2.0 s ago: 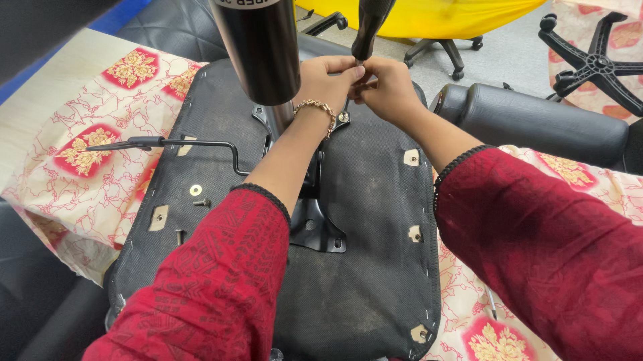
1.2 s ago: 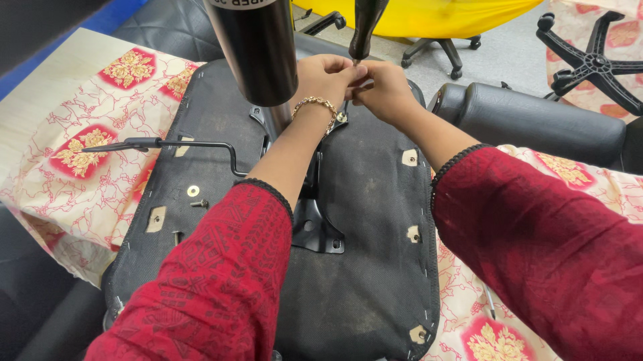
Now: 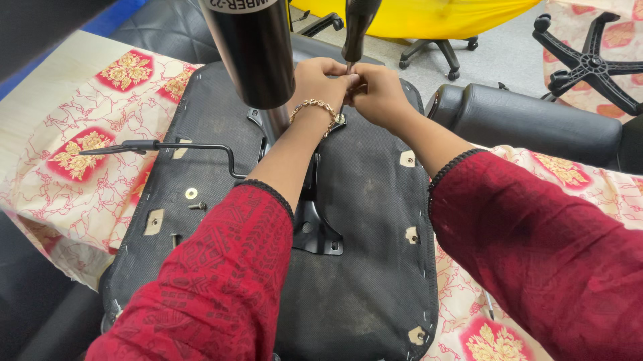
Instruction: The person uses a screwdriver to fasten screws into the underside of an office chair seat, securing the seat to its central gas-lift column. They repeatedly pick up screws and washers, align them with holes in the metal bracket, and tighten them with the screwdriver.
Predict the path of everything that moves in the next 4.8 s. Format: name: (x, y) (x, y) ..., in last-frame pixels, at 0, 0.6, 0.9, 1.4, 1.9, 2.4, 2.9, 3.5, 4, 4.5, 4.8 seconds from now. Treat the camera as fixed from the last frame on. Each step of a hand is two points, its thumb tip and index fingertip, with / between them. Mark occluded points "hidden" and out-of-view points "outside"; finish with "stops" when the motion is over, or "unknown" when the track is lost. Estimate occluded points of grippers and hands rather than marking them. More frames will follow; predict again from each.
left hand: (354, 78)/(349, 76) (357, 82)/(352, 71) (355, 76)/(350, 71) (359, 74)/(345, 72) (356, 73)/(347, 73) (359, 83)/(351, 76) (358, 75)/(349, 74) (355, 68)/(357, 62) (361, 72)/(348, 70) (356, 71)/(360, 62) (354, 69)/(351, 62)
right hand: (349, 92)/(347, 86) (348, 91)/(348, 80) (346, 92)/(343, 79) (346, 93)/(348, 83) (344, 97)/(337, 82) (347, 95)/(348, 82) (340, 102)/(342, 90) (343, 93)/(341, 82) (343, 99)/(342, 89) (346, 97)/(343, 80) (339, 100)/(345, 85)

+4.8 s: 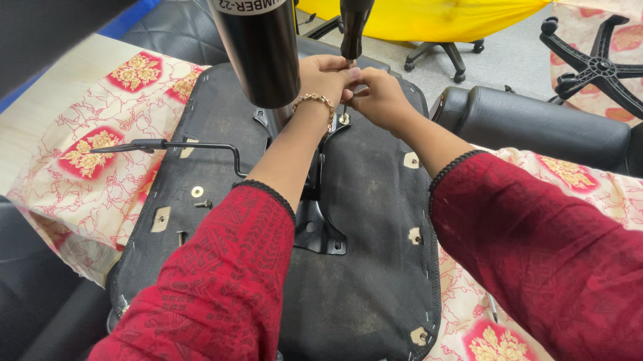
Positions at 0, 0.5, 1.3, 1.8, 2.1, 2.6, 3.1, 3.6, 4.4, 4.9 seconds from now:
large black-handled flat screwdriver: (351, 52) (356, 49) (353, 53) (354, 57) (354, 59) (358, 56) (344, 65) (345, 58) (362, 54) (375, 62)
brass bolt with washer: (344, 119) (344, 119) (342, 121) (344, 118) (344, 118) (343, 116) (344, 117) (345, 119) (368, 148) (368, 161)
left hand: (357, 69)/(354, 62) (356, 71)/(356, 61) (357, 75)/(358, 64) (359, 76)/(351, 70) (361, 79)/(356, 76) (362, 73)/(355, 69) (356, 79)/(357, 69) (357, 77)/(357, 72) (348, 141)/(358, 119) (370, 167)/(366, 136)
right hand: (342, 99)/(348, 85) (349, 88)/(350, 78) (347, 92)/(352, 87) (350, 94)/(352, 80) (353, 88)/(349, 81) (349, 94)/(349, 86) (346, 97)/(343, 78) (349, 97)/(348, 92) (366, 111)/(359, 109) (370, 120)/(367, 117)

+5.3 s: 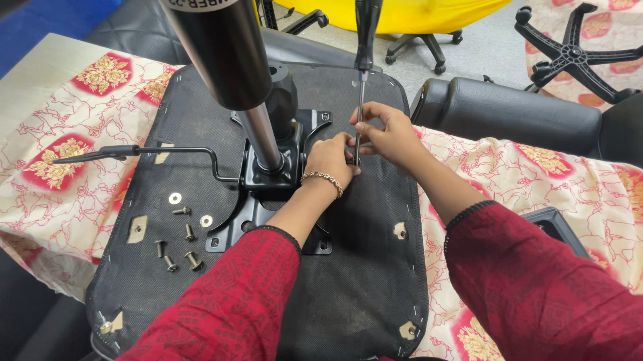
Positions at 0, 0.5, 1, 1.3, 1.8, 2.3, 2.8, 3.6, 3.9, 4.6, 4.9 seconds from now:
large black-handled flat screwdriver: (364, 66) (383, 88) (399, 130) (413, 157) (403, 169) (363, 184) (347, 185) (402, 172) (391, 175) (333, 191) (278, 215)
brass bolt with washer: (356, 168) (357, 204) (341, 265) (304, 290) hidden hidden hidden hidden hidden (195, 308) (195, 308)
left hand: (356, 172)/(351, 145) (356, 201)/(356, 188) (337, 250)/(343, 237) (297, 268)/(304, 260) (237, 274)/(230, 259) (205, 277)/(196, 265) (207, 275)/(196, 265) (202, 271)/(197, 260) (212, 276)/(195, 260) (124, 331)/(122, 320) (98, 342)/(88, 332)
right hand: (359, 126)/(354, 123) (366, 153)/(362, 152) (370, 191)/(369, 189) (377, 208)/(374, 206) (367, 224)/(364, 222) (336, 250)/(339, 222) (329, 249)/(327, 225) (372, 232)/(376, 211) (362, 238)/(364, 216) (303, 261)/(306, 239) (244, 281)/(244, 265)

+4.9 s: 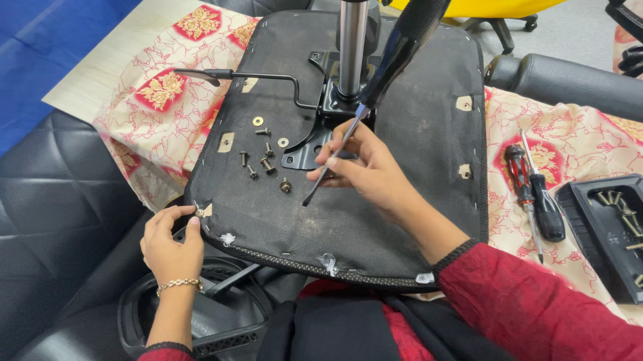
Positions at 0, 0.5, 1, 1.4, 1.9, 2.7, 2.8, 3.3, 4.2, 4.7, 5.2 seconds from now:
large black-handled flat screwdriver: (367, 102) (308, 114) (283, 124) (258, 145) (234, 159) (205, 160) (204, 162) (207, 161) (203, 155) (195, 157) (195, 157)
brass bolt with washer: (200, 213) (200, 213) (200, 213) (200, 213) (199, 209) (186, 212) (185, 214) (184, 215) (183, 218) stops
left hand: (196, 223)/(191, 212) (196, 216)/(183, 200) (197, 215)/(188, 199) (197, 215)/(189, 198) (200, 213)/(191, 196) (210, 184)/(221, 145) (210, 184)/(220, 147) (214, 184)/(220, 151) (199, 172)/(207, 150) (201, 179)/(186, 154) (190, 173)/(202, 144)
right hand: (331, 161)/(332, 147) (262, 158)/(264, 152) (242, 165)/(245, 160) (225, 173)/(222, 174) (210, 184)/(213, 179) (209, 190)/(209, 184) (212, 192)/(210, 185) (211, 192)/(213, 189) (195, 184)/(192, 175) (193, 185)/(196, 175) (191, 182)/(197, 177)

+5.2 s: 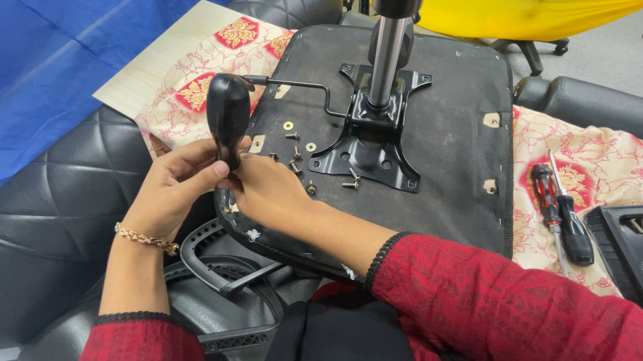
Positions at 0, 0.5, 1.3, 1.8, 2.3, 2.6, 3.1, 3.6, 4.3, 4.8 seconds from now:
large black-handled flat screwdriver: (229, 156) (214, 154) (225, 155) (222, 158) (218, 161) (209, 163) (210, 164) (210, 173) (219, 156) (217, 151)
left hand: (225, 171)/(236, 145) (237, 168)/(224, 134) (215, 170)/(218, 142) (219, 174)/(218, 141) (215, 178)/(218, 145) (214, 182)/(209, 146) (225, 220)/(215, 172) (220, 211)/(217, 208) (231, 207)/(219, 211) (228, 212)/(222, 205)
right hand: (224, 179)/(229, 175) (224, 178)/(224, 167) (230, 174)/(224, 164) (226, 179)/(214, 167) (222, 181)/(215, 169) (213, 188)/(216, 177) (219, 182)/(212, 172) (212, 189)/(207, 161) (210, 167)/(215, 142) (213, 167)/(221, 125)

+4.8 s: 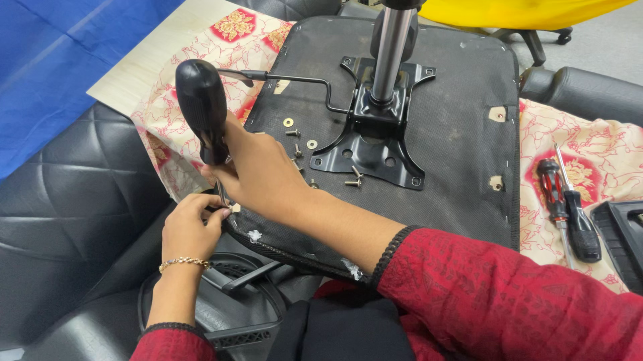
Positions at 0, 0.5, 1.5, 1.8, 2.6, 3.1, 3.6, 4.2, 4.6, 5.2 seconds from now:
large black-handled flat screwdriver: (213, 152) (212, 149) (189, 153) (180, 151) (195, 145) (188, 148) (191, 153) (183, 149) (195, 153) (185, 150)
left hand: (227, 212)/(220, 205) (230, 212)/(217, 209) (196, 172)/(197, 149) (193, 174)/(191, 141) (194, 157)/(194, 128) (193, 165)/(193, 131) (195, 160)/(190, 127) (194, 156)/(183, 124) (191, 156)/(191, 121) (197, 159)/(188, 121)
right hand: (209, 169)/(217, 125) (189, 163)/(207, 117) (177, 166)/(166, 121) (177, 163)/(174, 108) (181, 142)/(173, 85) (175, 152)/(167, 90) (163, 135)/(170, 76) (153, 158)/(162, 80) (170, 141)/(181, 65) (173, 151)/(164, 78)

